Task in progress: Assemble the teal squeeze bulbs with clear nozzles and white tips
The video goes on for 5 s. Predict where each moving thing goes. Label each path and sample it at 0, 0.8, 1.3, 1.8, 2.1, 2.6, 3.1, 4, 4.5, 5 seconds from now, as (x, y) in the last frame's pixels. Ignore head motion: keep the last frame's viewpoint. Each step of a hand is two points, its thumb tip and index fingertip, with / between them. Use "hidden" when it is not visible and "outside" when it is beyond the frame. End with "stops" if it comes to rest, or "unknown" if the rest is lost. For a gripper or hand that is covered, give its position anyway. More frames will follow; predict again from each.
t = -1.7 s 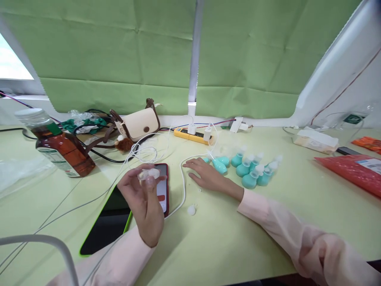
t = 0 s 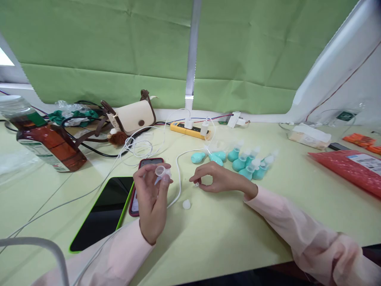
clear plastic nozzle: (163, 172) (164, 172) (185, 183) (197, 192) (196, 193) (197, 194) (193, 192) (194, 194) (188, 191) (188, 192)
small white valve plug: (196, 184) (197, 186) (199, 185) (207, 188) (202, 190) (202, 193) (197, 194) hidden hidden hidden
left hand: (170, 175)/(157, 170) (173, 175)/(159, 168) (192, 188)/(186, 178) (200, 198)/(197, 185) (200, 197)/(197, 183) (200, 198)/(198, 185) (197, 201)/(195, 185) (199, 194)/(197, 181) (189, 185)/(191, 177) (193, 192)/(187, 183)
right hand: (203, 184)/(191, 185) (200, 186)/(196, 187) (200, 185)/(198, 187) (210, 196)/(208, 193) (204, 198)/(202, 195) (206, 198)/(204, 196) (206, 202)/(199, 201) (205, 204)/(198, 199) (206, 199)/(201, 189) (214, 166)/(215, 156)

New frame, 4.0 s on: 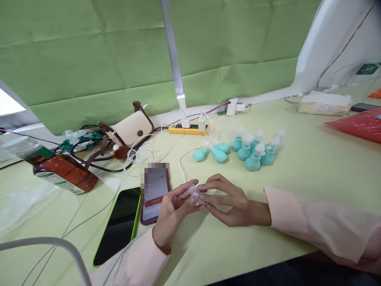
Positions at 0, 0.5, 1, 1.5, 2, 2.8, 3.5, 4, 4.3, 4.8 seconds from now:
clear plastic nozzle: (196, 195) (189, 193) (190, 194) (188, 192) (189, 191) (188, 190) (185, 188) (185, 190) (193, 191) (195, 208)
teal squeeze bulb: (222, 148) (222, 148) (222, 148) (222, 148) (217, 151) (220, 158) (222, 154) (207, 195) (215, 189) (217, 208)
teal squeeze bulb: (220, 155) (220, 155) (217, 155) (212, 155) (208, 157) stops
left hand: (199, 195)/(198, 181) (189, 187)/(191, 178) (194, 193)/(188, 185) (192, 190)/(188, 182) (192, 190)/(187, 182) (193, 193)/(189, 182) (187, 186)/(180, 177) (186, 188)/(187, 183) (192, 188)/(194, 194) (194, 193)/(189, 207)
right hand: (209, 203)/(198, 200) (210, 198)/(200, 189) (217, 161)/(216, 150) (213, 162)/(214, 157) (222, 155)/(220, 148) (227, 162)/(224, 156) (221, 163)/(215, 150) (210, 207)/(203, 188) (217, 200)/(208, 184) (214, 220)/(210, 211)

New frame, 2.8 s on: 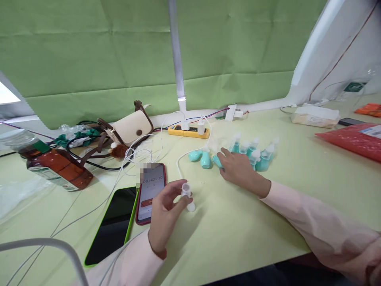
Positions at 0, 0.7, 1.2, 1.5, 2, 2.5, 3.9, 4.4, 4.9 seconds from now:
clear plastic nozzle: (186, 191) (183, 189) (183, 191) (191, 193) (192, 209) (189, 209) (201, 177) (205, 197) (207, 198)
white tip: (191, 207) (191, 207) (191, 207) (191, 207) hidden hidden hidden (194, 196) (197, 197)
teal squeeze bulb: (218, 161) (218, 158) (202, 190) (214, 184) (214, 205) (206, 207) (215, 179) (220, 187) (222, 193)
left hand: (191, 194)/(188, 183) (185, 187)/(179, 178) (184, 189)/(185, 184) (191, 190)/(191, 195) (191, 194)/(186, 208) (188, 195)/(183, 208) (193, 203)/(191, 186) (192, 197)/(192, 198) (194, 197)/(193, 194)
right hand: (224, 166)/(221, 160) (218, 167)/(214, 154) (206, 208)/(201, 189) (214, 202)/(206, 186) (210, 221)/(207, 212) (206, 220)/(203, 206) (214, 181)/(210, 176) (212, 204)/(211, 193) (214, 204)/(211, 193)

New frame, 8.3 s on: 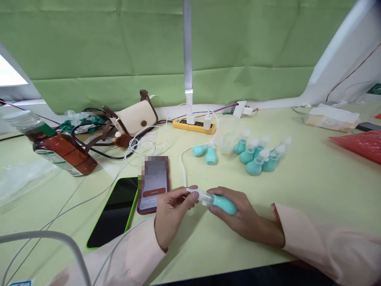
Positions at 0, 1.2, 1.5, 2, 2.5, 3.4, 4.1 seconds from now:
clear plastic nozzle: (207, 199) (211, 202) (231, 166) (225, 158) (227, 158) (230, 160) (230, 160)
white tip: (197, 194) (205, 196) (234, 159) (227, 151) (230, 153) stops
teal squeeze bulb: (224, 205) (221, 206) (226, 172) (222, 167) stops
left hand: (198, 194)/(199, 193) (197, 197)/(199, 178) (198, 199)/(204, 191) (201, 205)/(210, 204) (203, 215)/(214, 211) (218, 243)/(218, 235) (223, 239)/(225, 240)
right hand: (210, 206)/(207, 197) (211, 211)/(210, 202) (227, 166)/(228, 159) (221, 168)/(215, 154) (221, 170)/(217, 151) (221, 173)/(224, 157) (206, 189)/(196, 178)

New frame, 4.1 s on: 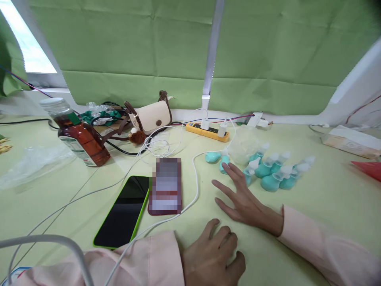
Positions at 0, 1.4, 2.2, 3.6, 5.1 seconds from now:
teal squeeze bulb: (224, 165) (220, 171) (220, 178) hidden hidden
clear plastic nozzle: hidden (218, 164) (222, 191) hidden (229, 201)
white tip: hidden (216, 158) (223, 201) (229, 230) (224, 221)
left hand: (239, 255)/(242, 257) (237, 255)/(238, 259) (239, 258)/(244, 263) (230, 246)/(223, 257) (218, 222)/(222, 212)
right hand: (220, 197)/(212, 184) (215, 184)/(210, 181) (219, 190)/(219, 184) (226, 225)/(225, 224) (218, 193)/(226, 203)

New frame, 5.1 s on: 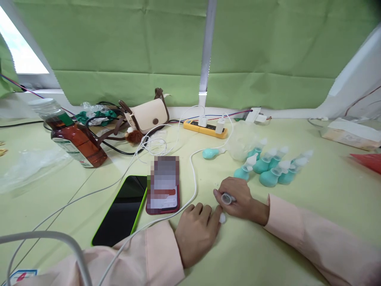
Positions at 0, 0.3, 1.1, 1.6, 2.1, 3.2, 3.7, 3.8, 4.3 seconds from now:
clear plastic nozzle: (227, 198) (226, 192) (217, 207) (215, 206) (213, 204) (211, 200) stops
white tip: (222, 218) (201, 197) hidden hidden hidden hidden hidden hidden hidden
left hand: (216, 219)/(220, 209) (211, 213)/(218, 208) (216, 210)/(214, 211) (216, 210)/(215, 208) (213, 209)/(214, 206) (209, 208)/(210, 210) (209, 213)/(210, 209) (211, 216)/(211, 213) (209, 209)/(210, 206)
right hand: (216, 190)/(224, 200) (220, 191)/(221, 192) (221, 209)/(214, 202) (221, 209)/(214, 201) (219, 207)/(218, 202) (217, 203)/(218, 201) stops

